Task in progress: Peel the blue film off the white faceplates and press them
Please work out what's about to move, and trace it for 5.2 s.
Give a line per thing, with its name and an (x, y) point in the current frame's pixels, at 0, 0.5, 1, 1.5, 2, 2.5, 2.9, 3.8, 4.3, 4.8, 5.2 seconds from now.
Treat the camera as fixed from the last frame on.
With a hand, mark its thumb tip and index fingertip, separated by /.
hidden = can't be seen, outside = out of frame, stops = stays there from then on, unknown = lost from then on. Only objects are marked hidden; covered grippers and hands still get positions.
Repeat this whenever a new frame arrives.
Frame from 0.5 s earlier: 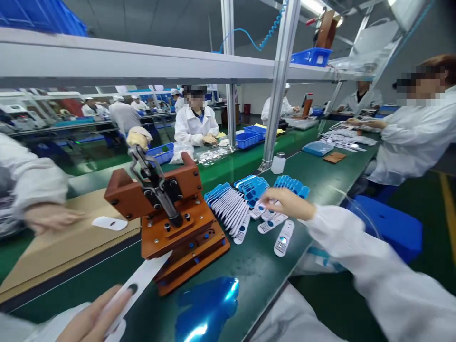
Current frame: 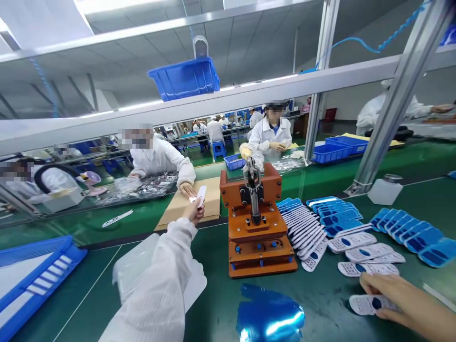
white remote faceplate: (375, 304) (325, 297) (264, 272) (275, 304) (272, 309) (273, 321) (265, 315) (253, 304) (235, 286) (226, 274) (280, 272)
blue protective film: hidden hidden hidden (276, 308) (271, 313) (271, 325) (264, 322) (254, 313) (248, 303) (273, 303) (271, 310)
left hand: (202, 196)/(206, 201) (200, 207)/(203, 209) (287, 287)/(279, 293) (280, 282)/(283, 281) (273, 286)/(285, 320) (270, 279)/(290, 335) (259, 274)/(280, 302) (242, 271)/(255, 279) (215, 262)/(227, 255) (208, 264)/(209, 248) (256, 262)/(247, 241)
right hand: (377, 309)/(373, 303) (318, 290)/(314, 290) (266, 264)/(255, 249) (270, 260)/(259, 269) (272, 264)/(269, 270) (279, 274)/(283, 283) (281, 285)/(281, 293) (255, 274)/(256, 282) (267, 302)/(266, 313) (291, 297)/(288, 280) (299, 292)/(291, 270)

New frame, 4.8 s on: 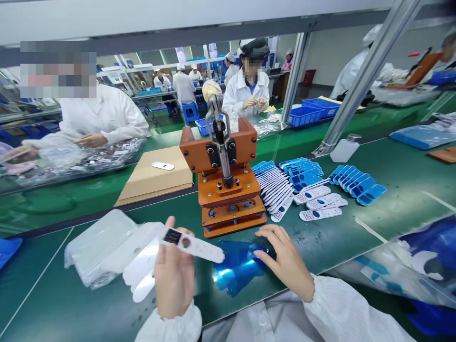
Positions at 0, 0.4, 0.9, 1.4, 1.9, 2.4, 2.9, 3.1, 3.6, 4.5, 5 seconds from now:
press lever with padded handle: (212, 93) (212, 93) (214, 55) (218, 66) stops
white remote faceplate: (193, 245) (247, 234) (233, 210) (232, 211) (231, 210) (231, 210) (231, 210) hidden hidden hidden hidden
white cover plate with hole: (146, 282) (146, 282) (156, 270) (161, 263) (156, 259) (232, 247) (239, 215) (237, 211) (237, 210) (234, 212) (170, 149)
left hand: (168, 240)/(172, 223) (222, 230)/(214, 210) (240, 70)/outside (159, 272)/(157, 261) (157, 257)/(155, 260) (231, 241)/(228, 252) (196, 221)/(202, 216) (197, 225)/(206, 216) (191, 225)/(202, 217) (197, 228)/(207, 214) (190, 228)/(196, 216)
right hand: (258, 250)/(256, 237) (265, 246)/(259, 229) (245, 209)/(240, 196) (242, 208)/(240, 197) (261, 203)/(259, 196) (254, 244)/(247, 228) (258, 217)/(256, 207) (256, 212)/(257, 203) (252, 210)/(251, 197) (249, 208)/(248, 199) (250, 137)/(246, 110)

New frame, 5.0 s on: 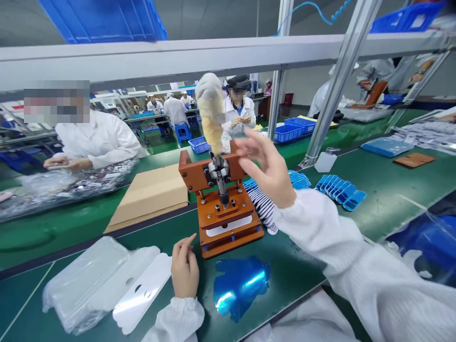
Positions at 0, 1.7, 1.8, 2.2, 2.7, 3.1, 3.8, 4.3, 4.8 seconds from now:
white remote faceplate: hidden (303, 229) (301, 227) (222, 263) (260, 284) (257, 276) (246, 282) (220, 268) (142, 276)
blue protective film: hidden hidden hidden (230, 260) (256, 280) (252, 274) (244, 288) (227, 282) (246, 280)
left hand: (189, 250)/(196, 237) (177, 192)/(181, 194) (174, 198)/(177, 201) (232, 271)/(238, 270) (266, 286)/(264, 300) (260, 275)/(263, 288) (237, 260)/(262, 278) (210, 258)/(227, 253) (127, 279)/(144, 259)
right hand: (243, 162)/(239, 140) (313, 234)/(301, 226) (311, 232)/(302, 226) (236, 256)/(233, 251) (257, 240)/(245, 270) (259, 249)/(263, 249) (257, 243)/(257, 248) (244, 283)/(246, 292) (265, 267)/(267, 273)

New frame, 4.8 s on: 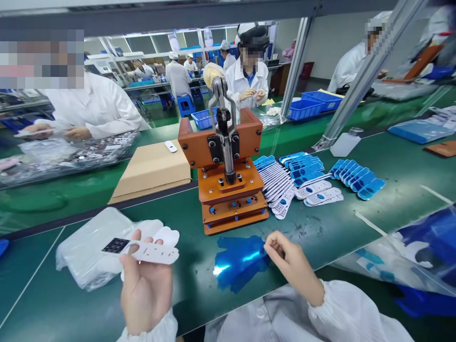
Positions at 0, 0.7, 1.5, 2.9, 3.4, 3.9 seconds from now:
white remote faceplate: (140, 250) (253, 210) (234, 206) hidden hidden hidden
white cover plate with hole: (165, 237) (161, 244) (157, 250) (234, 207) (233, 209) (159, 159)
left hand: (124, 251)/(142, 233) (168, 136)/(174, 117) (160, 254)/(156, 249) (201, 217)/(200, 206) (207, 221)/(210, 211) (202, 222)/(199, 207)
right hand: (266, 247)/(268, 253) (269, 218)/(266, 207) (248, 204)/(243, 195) (252, 205)/(249, 194) (248, 204)/(244, 193) (276, 174)/(269, 169)

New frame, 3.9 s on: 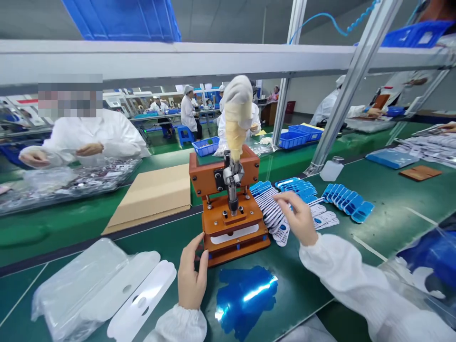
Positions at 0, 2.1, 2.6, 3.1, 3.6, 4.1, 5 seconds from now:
white remote faceplate: (324, 219) (312, 224) (243, 254) (246, 274) (245, 277) (244, 298) (149, 283)
blue protective film: hidden hidden (242, 254) (247, 274) (245, 277) (244, 299) (247, 290)
left hand: (205, 250)/(203, 233) (165, 217)/(168, 215) unknown
right hand: (276, 199)/(269, 193) (316, 228)/(310, 226) (245, 250)/(241, 244) (247, 241)/(243, 268) (246, 251)/(251, 252) (251, 250)/(253, 256) (268, 296)/(268, 309)

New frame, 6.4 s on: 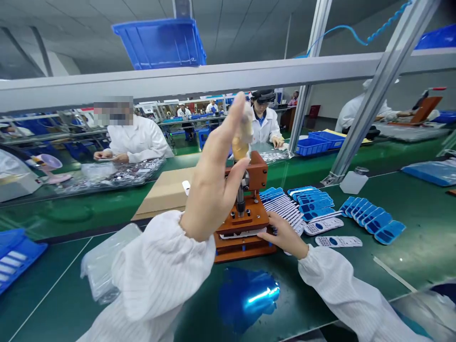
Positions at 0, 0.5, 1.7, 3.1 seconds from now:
white cover plate with hole: (169, 271) (169, 271) (257, 235) (239, 231)
left hand: (246, 165)/(239, 104) (167, 287)/(160, 281) (213, 236)/(214, 237) (215, 248)/(216, 233)
right hand: (258, 232)/(255, 222) (257, 233)/(254, 221) (272, 242)/(269, 231) (276, 223)/(269, 223)

